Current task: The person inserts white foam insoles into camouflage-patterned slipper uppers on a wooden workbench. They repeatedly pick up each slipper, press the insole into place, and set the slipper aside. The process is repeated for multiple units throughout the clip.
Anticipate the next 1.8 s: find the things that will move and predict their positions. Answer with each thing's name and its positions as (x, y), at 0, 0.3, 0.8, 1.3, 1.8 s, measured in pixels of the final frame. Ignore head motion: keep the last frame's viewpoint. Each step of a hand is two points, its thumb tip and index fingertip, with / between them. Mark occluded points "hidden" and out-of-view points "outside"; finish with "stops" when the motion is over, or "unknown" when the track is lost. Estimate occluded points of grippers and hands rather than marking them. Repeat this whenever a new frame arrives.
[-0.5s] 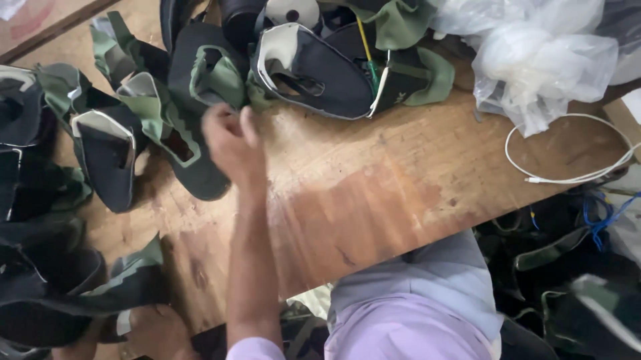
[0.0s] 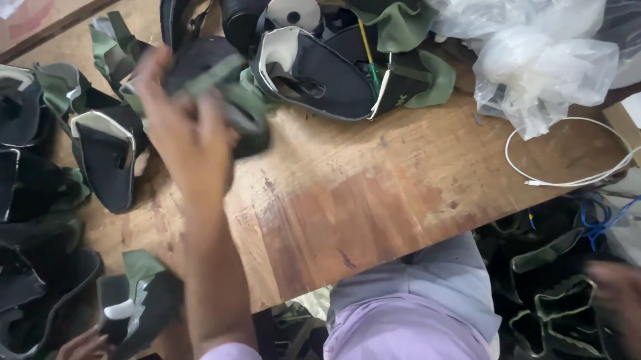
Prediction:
black and green slipper upper: (218, 95) (367, 174) (449, 212) (434, 202) (416, 158)
left hand: (209, 94)/(173, 57) (390, 206)/(373, 157) (409, 258)/(416, 215) (410, 239)/(416, 203) (404, 182)/(409, 159)

